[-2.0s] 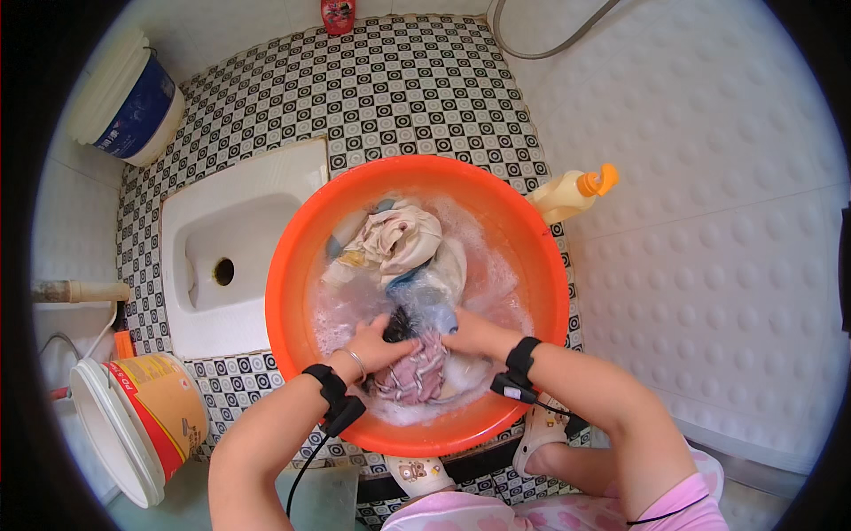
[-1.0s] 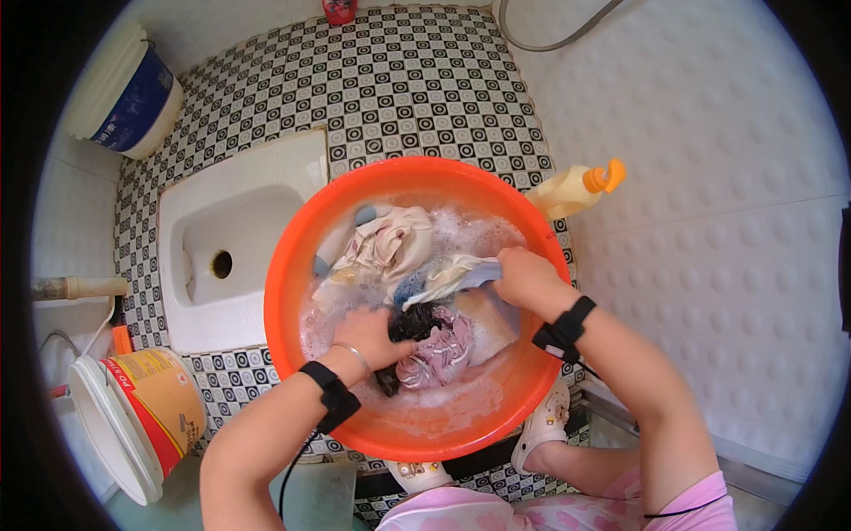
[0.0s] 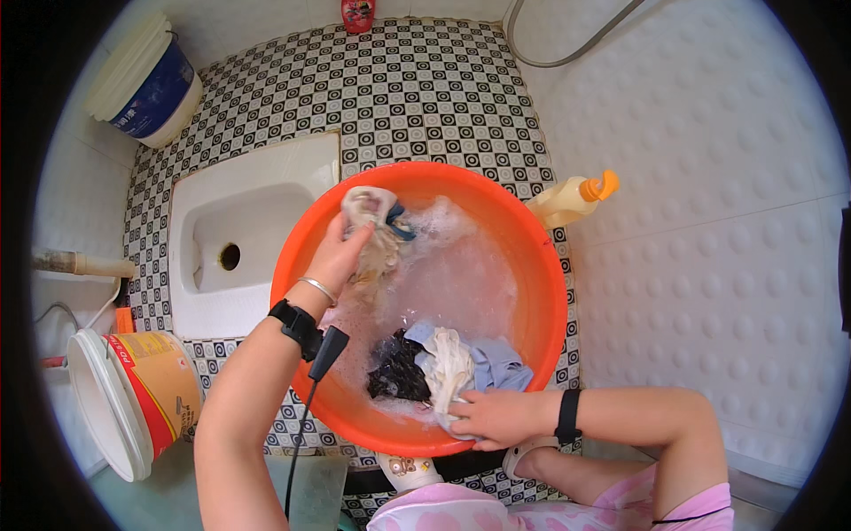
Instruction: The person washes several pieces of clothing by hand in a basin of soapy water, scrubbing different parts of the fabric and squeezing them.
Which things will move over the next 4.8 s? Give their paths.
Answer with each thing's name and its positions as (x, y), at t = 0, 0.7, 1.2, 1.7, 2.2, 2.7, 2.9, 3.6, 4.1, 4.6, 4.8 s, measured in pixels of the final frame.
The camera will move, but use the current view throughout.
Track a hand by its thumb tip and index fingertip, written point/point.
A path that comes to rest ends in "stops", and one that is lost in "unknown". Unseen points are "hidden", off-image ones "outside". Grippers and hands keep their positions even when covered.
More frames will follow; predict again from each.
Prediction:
cream printed garment with teal trim: (374, 232) (385, 270) (344, 251) (381, 247) (369, 265) (386, 231) (395, 250) (353, 186) (376, 256) (373, 262) (331, 246)
light blue garment: (492, 365) (478, 310) stops
plain cream cloth: (448, 368) (414, 332) stops
left hand: (361, 226)/(350, 215) (375, 316)/(377, 284) (332, 241)/(377, 245) (348, 276)/(349, 275) (353, 248)/(390, 264) (338, 259)/(335, 267) (342, 279)/(342, 267) (255, 246)/(264, 236) (324, 273)/(325, 264) (288, 216)/(311, 208) (234, 196)/(263, 179)
right hand: (476, 441)/(462, 430) (432, 275)/(445, 265) (356, 285)/(357, 261) (452, 244)/(454, 232) (374, 281)/(377, 270) (455, 269)/(461, 250) (460, 266)/(443, 254) (553, 156)/(552, 143) (482, 196)/(481, 192) (458, 224)/(459, 212) (475, 241)/(471, 225)

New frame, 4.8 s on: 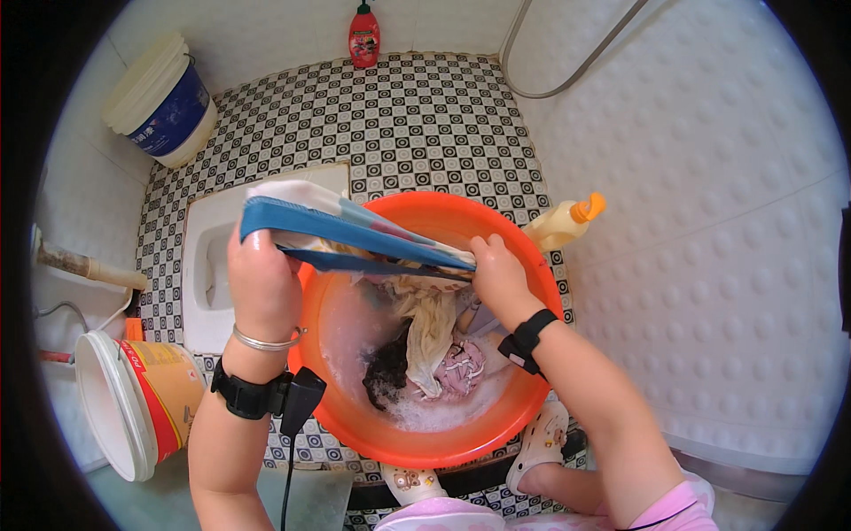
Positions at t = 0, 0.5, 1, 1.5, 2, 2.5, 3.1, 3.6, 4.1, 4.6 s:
cream printed garment with teal trim: (362, 246) (398, 232) (449, 208) (458, 227) (390, 299) (391, 289) (363, 282) (386, 281) (400, 287) (354, 300)
left hand: (269, 211)/(295, 199) (287, 203)/(304, 183) (465, 268)/(446, 209) (372, 278)/(366, 253) (383, 342)/(385, 311) (378, 307)/(355, 282) (332, 285)/(366, 282) (387, 329)/(376, 293) (379, 301)/(366, 278) (331, 277)/(365, 278)
right hand: (479, 262)/(476, 248) (499, 175)/(486, 141) (456, 179)/(424, 150) (537, 171)/(521, 154) (422, 316)/(405, 284) (418, 264)/(445, 248) (358, 323)/(351, 313) (411, 295)/(409, 260) (412, 280)/(417, 260) (363, 320)/(353, 301)

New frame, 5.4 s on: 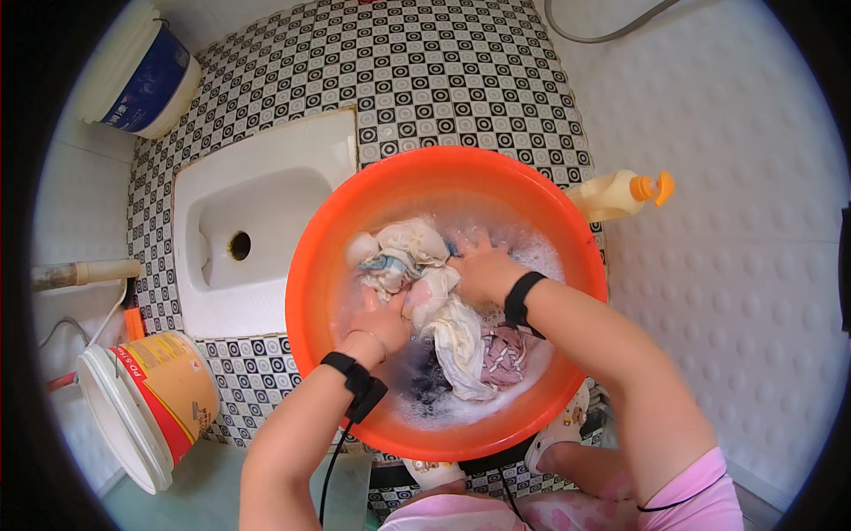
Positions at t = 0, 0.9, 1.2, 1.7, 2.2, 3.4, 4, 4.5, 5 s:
cream printed garment with teal trim: (410, 263) (431, 286) (434, 277) (436, 274) (433, 297) (495, 281) (524, 282) (535, 297) (516, 286)
left hand: (409, 319)/(404, 283) (411, 324)/(413, 295) (400, 306)/(394, 279) (335, 241)/(335, 244) (461, 225)/(443, 219) (441, 239)/(469, 237) (493, 222)/(522, 225) (507, 231)/(530, 236) (488, 261)/(528, 252)
right hand: (456, 286)/(447, 253) (474, 299)/(464, 267) (473, 284)/(470, 261) (539, 219)/(534, 215) (436, 246)/(426, 224) (515, 245)/(493, 237) (543, 239)/(519, 197) (556, 268)/(544, 243) (528, 274)/(533, 251)

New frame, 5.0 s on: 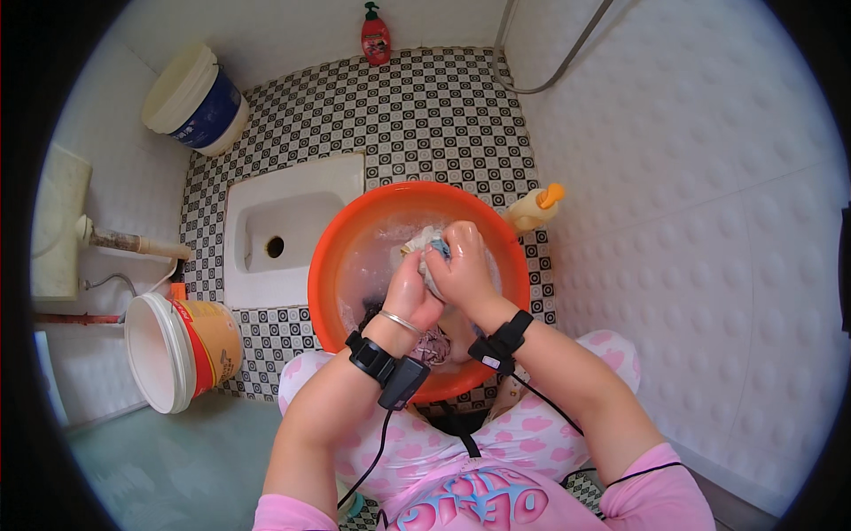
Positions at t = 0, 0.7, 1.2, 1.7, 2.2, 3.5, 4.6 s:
cream printed garment with teal trim: (429, 255) (428, 258) (427, 264) (441, 252) (441, 257) (429, 246) (407, 241)
left hand: (416, 242)/(442, 238) (411, 232)/(434, 228) (416, 235)/(430, 227) (436, 243)/(449, 241) (433, 236)/(439, 226) (339, 205)/(352, 207) (384, 198)/(401, 192)
right hand: (429, 244)/(436, 234) (420, 247)/(428, 231) (422, 249)/(419, 242) (444, 245)/(441, 231) (450, 233)/(446, 225) (487, 208)/(477, 178) (442, 251)/(438, 214)

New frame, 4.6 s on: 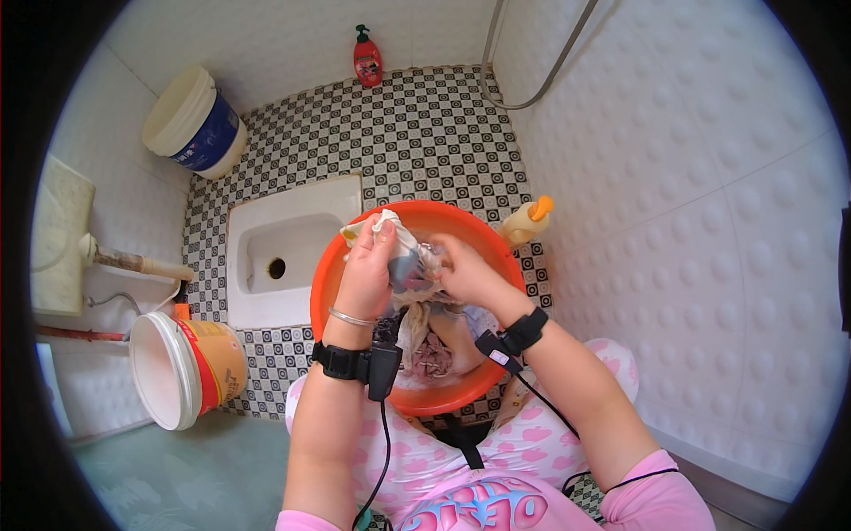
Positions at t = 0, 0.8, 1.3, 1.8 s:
cream printed garment with teal trim: (406, 259) (422, 243) (396, 232) (397, 263)
left hand: (382, 219)/(397, 212) (449, 277)/(433, 252) (398, 234)/(388, 212) (377, 279)/(367, 270)
right hand: (439, 267)/(434, 232) (430, 232)/(424, 203) (385, 184)/(367, 189) (427, 248)/(428, 240)

